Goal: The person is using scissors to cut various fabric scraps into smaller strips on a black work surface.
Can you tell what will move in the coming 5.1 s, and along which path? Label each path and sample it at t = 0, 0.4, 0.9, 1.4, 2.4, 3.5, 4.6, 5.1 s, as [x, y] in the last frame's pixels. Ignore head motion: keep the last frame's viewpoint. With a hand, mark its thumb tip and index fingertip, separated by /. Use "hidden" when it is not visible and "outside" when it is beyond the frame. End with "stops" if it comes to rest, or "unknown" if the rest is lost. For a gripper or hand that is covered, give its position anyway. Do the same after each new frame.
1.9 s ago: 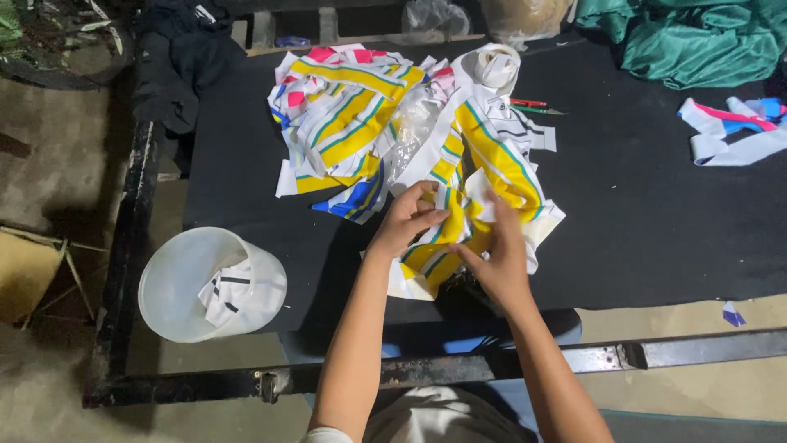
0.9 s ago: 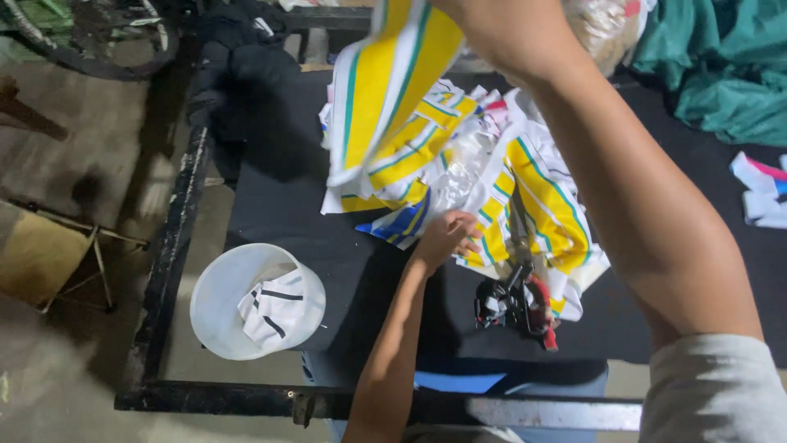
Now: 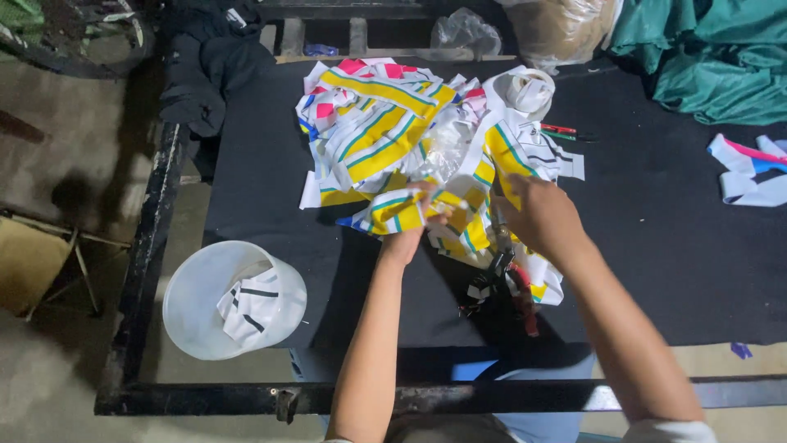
long yellow, white and teal striped fabric strip: [403, 209] [419, 216] [428, 207] [407, 215] [430, 229] [427, 226] [446, 234] [437, 230]
large tailor's scissors with cloth-wrapped handles: [503, 244] [503, 244] [548, 218] [539, 226] [495, 256] [530, 219] [568, 228] [568, 228]
wide yellow, white and teal striped fabric piece: [507, 160] [507, 160] [507, 160] [507, 160] [528, 204] [596, 166] stops
left hand: [437, 208]/[408, 165] [452, 201]/[432, 171] [442, 207]/[429, 172] [440, 193]/[432, 181] [479, 227]/[468, 241] [451, 219]/[446, 199] [456, 224]/[452, 199] [450, 212]/[435, 197]
right hand: [498, 205]/[503, 182] [490, 240]/[510, 220] [520, 232]/[539, 215] [512, 240]/[527, 219] [525, 137]/[530, 135] [515, 224]/[521, 229] [470, 258]/[471, 254] [526, 233]/[518, 227]

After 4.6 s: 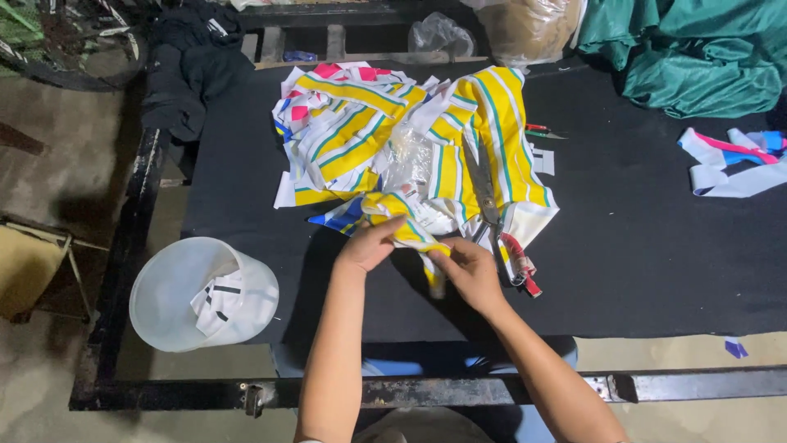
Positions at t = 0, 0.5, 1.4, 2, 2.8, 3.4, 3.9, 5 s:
long yellow, white and teal striped fabric strip: [406, 228] [399, 224] [482, 225] [440, 147] [418, 203] [386, 108] [409, 76] [398, 158]
left hand: [411, 217]/[409, 194] [408, 206]/[399, 193] [425, 235]/[426, 187] [386, 90]/[382, 34] [424, 300]/[409, 265] [388, 102]/[381, 76] [409, 85]/[404, 57] [401, 210]/[393, 204]
right hand: [431, 252]/[433, 248] [482, 225]/[475, 220] [565, 218]/[556, 220] [498, 225]/[496, 229] [442, 286]/[426, 270] [418, 41]/[403, 36] [452, 38]/[445, 16] [477, 248]/[489, 222]

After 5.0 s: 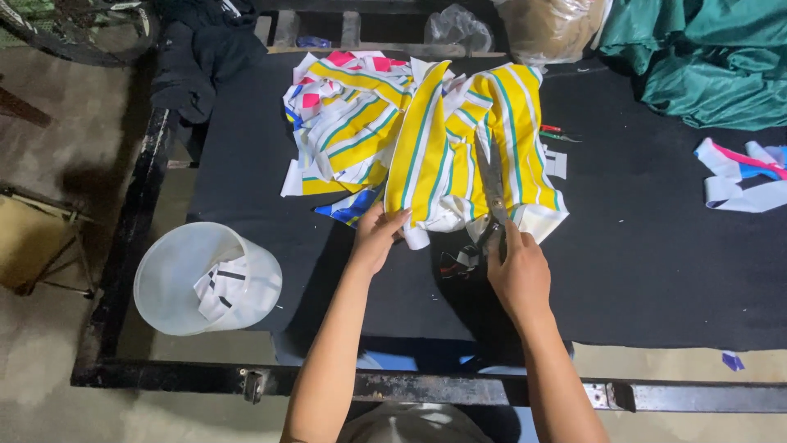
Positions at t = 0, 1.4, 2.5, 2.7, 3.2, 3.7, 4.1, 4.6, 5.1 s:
long yellow, white and teal striped fabric strip: [416, 154] [457, 229] [502, 237] [461, 153] [397, 150] [400, 155] [410, 162] [403, 158] [396, 152]
large tailor's scissors with cloth-wrapped handles: [497, 207] [497, 207] [497, 207] [497, 207] [497, 207] [497, 207] [497, 207] [497, 207] [488, 227]
left hand: [416, 207]/[407, 200] [456, 332]/[469, 308] [473, 359]/[504, 341] [465, 273]/[471, 269] [439, 217]/[423, 223] [446, 229]/[438, 232] [471, 254]/[460, 238] [440, 225]/[433, 223] [433, 225]/[424, 221]
right hand: [489, 250]/[503, 224] [498, 239]/[490, 201] [531, 119]/[507, 93] [481, 22]/outside [436, 167]/[454, 131] [489, 259]/[507, 235] [487, 255]/[506, 229] [481, 258]/[504, 228] [496, 255]/[521, 215]

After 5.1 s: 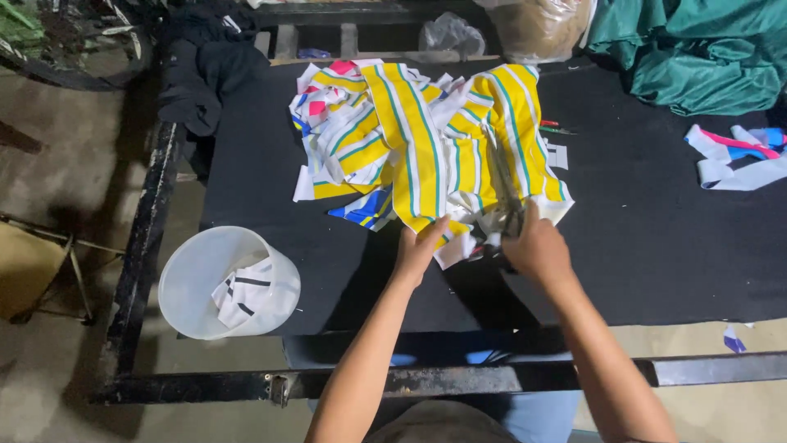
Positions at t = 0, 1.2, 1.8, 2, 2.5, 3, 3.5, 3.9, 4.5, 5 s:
long yellow, white and teal striped fabric strip: [409, 148] [405, 132] [419, 141] [417, 149] stops
large tailor's scissors with cloth-wrapped handles: [512, 207] [540, 313] [538, 289] [514, 285] [498, 268] stops
left hand: [451, 214]/[438, 213] [439, 183]/[423, 167] [456, 232]/[461, 196] [455, 241]/[458, 202] [451, 245]/[452, 200] [449, 246]/[450, 203] [446, 246]/[448, 204] stops
right hand: [509, 244]/[529, 204] [595, 385]/[506, 333] [536, 378]/[484, 331] [516, 375]/[481, 318] [485, 353]/[477, 313] [484, 346]/[477, 320] [482, 347]/[475, 329] [482, 347]/[484, 344] [480, 347]/[489, 352] [481, 346]/[492, 353]

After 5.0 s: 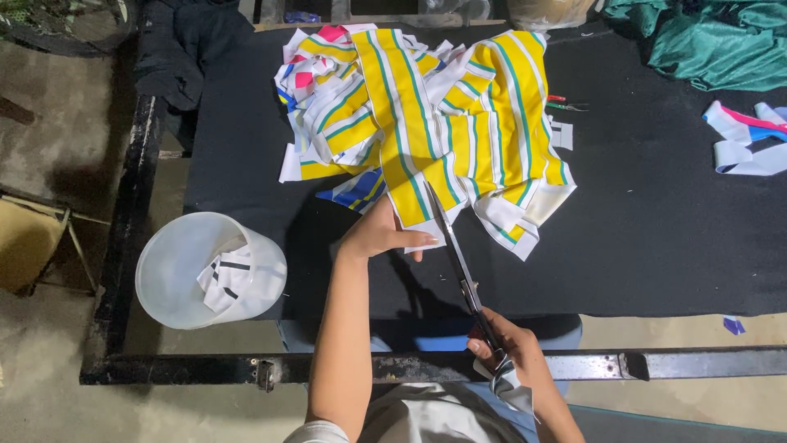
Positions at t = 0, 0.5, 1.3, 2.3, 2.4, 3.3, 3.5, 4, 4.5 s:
long yellow, white and teal striped fabric strip: [406, 128] [407, 129] [417, 135] [398, 111] [398, 108] [396, 110] [394, 109] [399, 119] [403, 119]
large tailor's scissors with cloth-wrapped handles: [469, 289] [469, 290] [485, 306] [475, 215] [478, 218] [476, 260] [501, 278] [482, 312] [468, 302]
left hand: [431, 240]/[437, 196] [431, 242]/[438, 194] [442, 246]/[450, 205] [414, 191]/[408, 187] [411, 178]/[405, 185] [401, 176]/[395, 174] [401, 175]/[395, 163] [413, 187]/[408, 172] [427, 192]/[416, 175]
right hand: [467, 338]/[479, 344] [468, 339]/[478, 342] [503, 373]/[484, 322] [488, 259]/[480, 240] [495, 248]/[486, 256] [487, 305]/[482, 278] [519, 341]/[508, 308] [500, 367]/[487, 335] [482, 333]/[481, 368]

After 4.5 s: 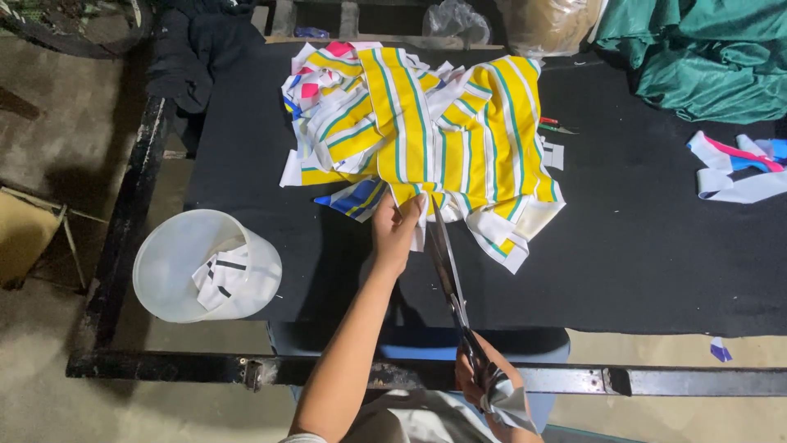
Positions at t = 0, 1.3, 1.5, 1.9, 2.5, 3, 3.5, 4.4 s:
large tailor's scissors with cloth-wrapped handles: [457, 308] [456, 283] [452, 291] [454, 287] [447, 284] stops
left hand: [422, 199]/[413, 183] [433, 221]/[419, 178] [416, 200]/[428, 196] [412, 200]/[413, 190] [415, 204]/[408, 188] [409, 201]/[398, 178] [415, 206]/[412, 193] [412, 199]/[412, 188]
right hand: [469, 338]/[467, 373] [469, 347]/[456, 312] [473, 361]/[461, 313] [472, 351]/[459, 309] [466, 338]/[445, 303] [452, 336]/[458, 352] [490, 346]/[440, 300] [484, 358]/[446, 307]

